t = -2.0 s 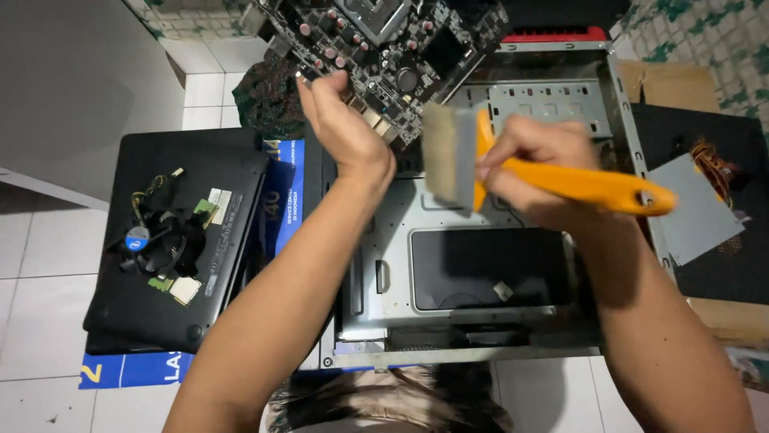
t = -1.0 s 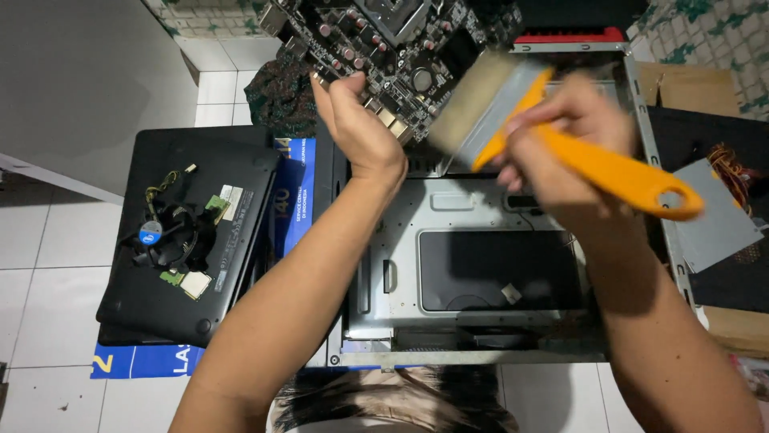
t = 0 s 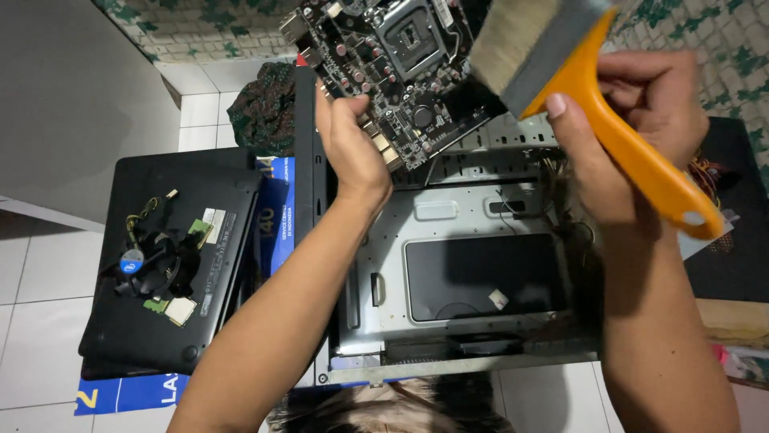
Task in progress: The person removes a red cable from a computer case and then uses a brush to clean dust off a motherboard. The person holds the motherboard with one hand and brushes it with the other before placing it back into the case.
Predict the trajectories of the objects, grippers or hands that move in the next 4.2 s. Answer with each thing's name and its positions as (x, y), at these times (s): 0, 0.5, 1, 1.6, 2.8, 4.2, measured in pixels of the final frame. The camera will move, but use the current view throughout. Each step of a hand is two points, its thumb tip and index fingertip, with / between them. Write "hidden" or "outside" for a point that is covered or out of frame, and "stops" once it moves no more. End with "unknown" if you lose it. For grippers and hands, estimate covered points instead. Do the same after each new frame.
black motherboard: (406, 60) (400, 62) (405, 61) (422, 62) (421, 68) (401, 57)
orange-handled paintbrush: (586, 106) (584, 121) (603, 114) (715, 72) (511, 149) (642, 107)
left hand: (356, 101)/(342, 60) (351, 101)/(342, 62) (353, 102)/(335, 65) (355, 98)/(347, 86) (364, 106)/(343, 83) (348, 102)/(342, 72)
right hand: (555, 97)/(602, 66) (550, 104)/(568, 97) (574, 94)/(593, 88) (709, 81)/(745, 49) (476, 143)/(508, 154) (562, 113)/(606, 94)

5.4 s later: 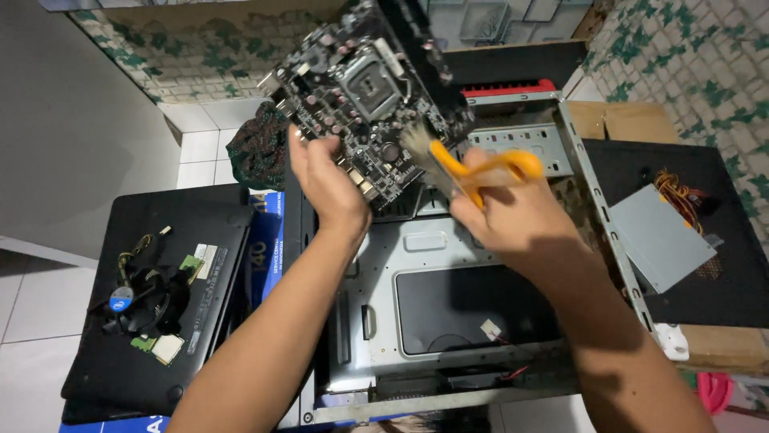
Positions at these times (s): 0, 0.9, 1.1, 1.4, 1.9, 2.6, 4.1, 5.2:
black motherboard: (373, 99) (379, 95) (380, 96) (378, 95) (372, 89) (385, 98) (401, 103) (407, 102)
orange-handled paintbrush: (463, 171) (530, 154) (486, 187) (588, 135) (545, 163) (420, 229) (436, 204) (484, 167)
left hand: (329, 142)/(303, 131) (332, 138)/(306, 110) (333, 138)/(327, 101) (330, 140)/(302, 114) (325, 137)/(293, 120) (331, 147)/(325, 120) (348, 143)/(329, 121) (340, 148)/(336, 122)
right hand: (461, 198)/(460, 194) (492, 177)/(500, 182) (476, 208)/(480, 212) (519, 157)/(537, 160) (446, 158)/(472, 178) (419, 231)/(422, 222) (407, 222)/(416, 207) (445, 189)/(452, 197)

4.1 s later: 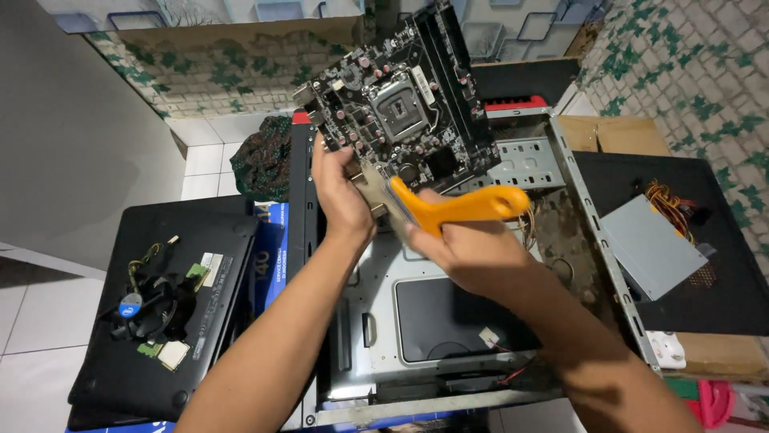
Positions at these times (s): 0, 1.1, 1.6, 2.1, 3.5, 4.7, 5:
black motherboard: (399, 118) (405, 117) (387, 110) (372, 106) (391, 124) (379, 109) (361, 109)
orange-handled paintbrush: (433, 212) (477, 177) (430, 219) (419, 250) (407, 330) (450, 224) (413, 255)
left hand: (350, 155)/(331, 135) (342, 160)/(338, 136) (329, 155)/(313, 136) (316, 164)/(310, 137) (331, 149)/(327, 127) (325, 167)/(317, 135) (318, 166)/(312, 136)
right hand: (405, 229)/(414, 215) (441, 198)/(449, 205) (399, 232)/(401, 228) (424, 278)/(426, 274) (420, 339)/(433, 331) (412, 223)/(421, 233) (398, 255)/(409, 262)

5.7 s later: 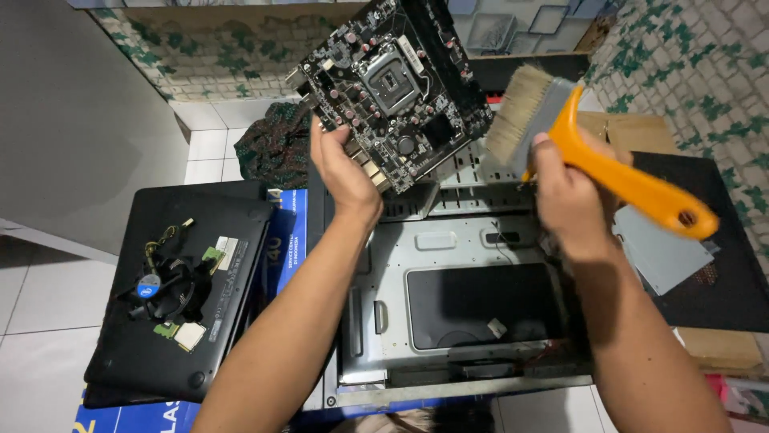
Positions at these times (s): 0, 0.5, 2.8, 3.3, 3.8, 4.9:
black motherboard: (392, 94) (409, 102) hidden hidden (439, 123) (442, 127)
orange-handled paintbrush: (579, 150) (515, 174) (623, 136) (622, 136) (620, 137) (609, 132)
left hand: (338, 139)/(321, 118) (346, 136)/(349, 114) unknown
right hand: (542, 140)/(543, 154) (489, 168)/(501, 186) (561, 119)/(577, 107) (559, 119)/(576, 107) (557, 123)/(586, 108) (547, 124)/(569, 110)

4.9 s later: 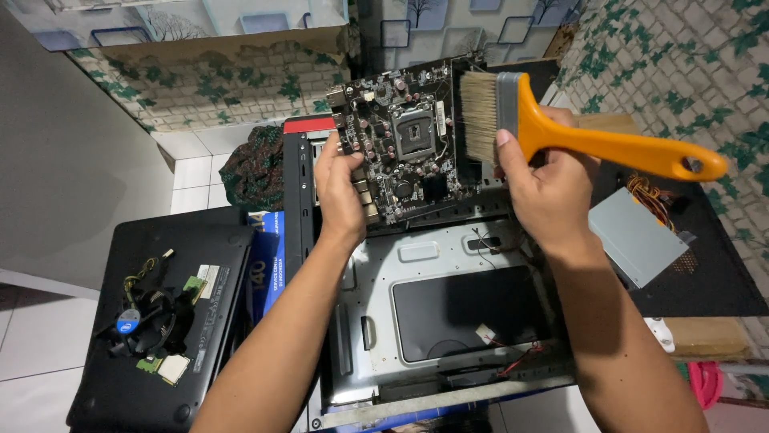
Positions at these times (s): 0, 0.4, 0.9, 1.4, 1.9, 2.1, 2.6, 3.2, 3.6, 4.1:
black motherboard: (411, 141) (407, 138) (406, 137) (404, 136) (388, 128) (389, 129) (387, 130) (432, 148) (454, 165) (417, 144)
orange-handled paintbrush: (562, 136) (549, 137) (546, 137) (543, 137) (518, 145) (522, 146) (524, 148) (487, 178) (459, 195) (433, 220)
left hand: (349, 157)/(335, 135) (350, 156)/(338, 132) (352, 155)/(343, 132) (354, 153)/(349, 131) (352, 153)/(351, 132) (353, 153)/(353, 133) (355, 154)/(360, 138) (373, 166)/(380, 155) (393, 176)/(392, 176) (364, 161)/(369, 153)
right hand: (505, 132)/(524, 117) (498, 140)/(514, 121) (495, 141)/(510, 122) (493, 143)/(509, 124) (478, 161)/(484, 148) (492, 167)/(495, 170) (477, 156)/(486, 145) (454, 176)/(460, 171) (438, 190)/(442, 182) (420, 229)/(420, 220)

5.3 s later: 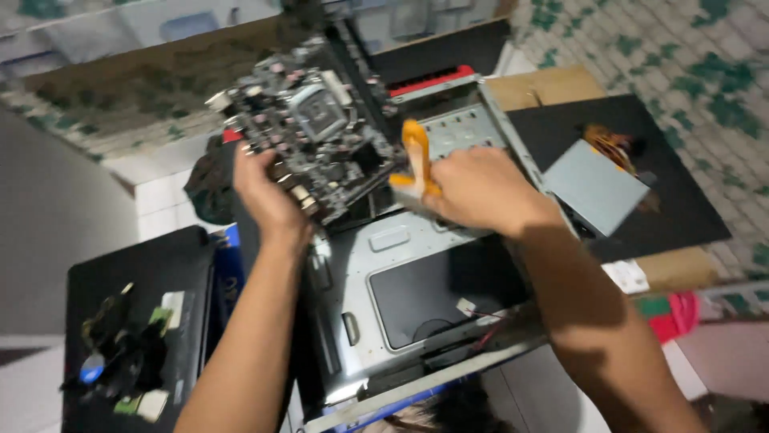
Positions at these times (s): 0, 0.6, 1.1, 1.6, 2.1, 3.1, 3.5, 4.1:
black motherboard: (315, 126) (364, 142) (384, 171) (352, 157) (318, 153) (327, 166) (331, 165) (343, 169)
orange-handled paintbrush: (416, 178) (597, 177) (563, 213) (685, 316) (683, 300) (674, 300) (670, 306) (678, 305)
left hand: (264, 144)/(267, 140) (313, 137)/(347, 141) (338, 149)/(358, 148) (278, 146)/(287, 152) (261, 163)/(262, 173) (315, 190)/(293, 213) (340, 202)/(338, 199) (331, 277)/(350, 268)
right hand: (421, 199)/(448, 190) (577, 168)/(557, 177) (527, 215)/(525, 232) (677, 300)/(662, 311) (681, 290)/(669, 291) (666, 292)/(658, 290) (664, 297)/(652, 290) (689, 294)/(663, 280)

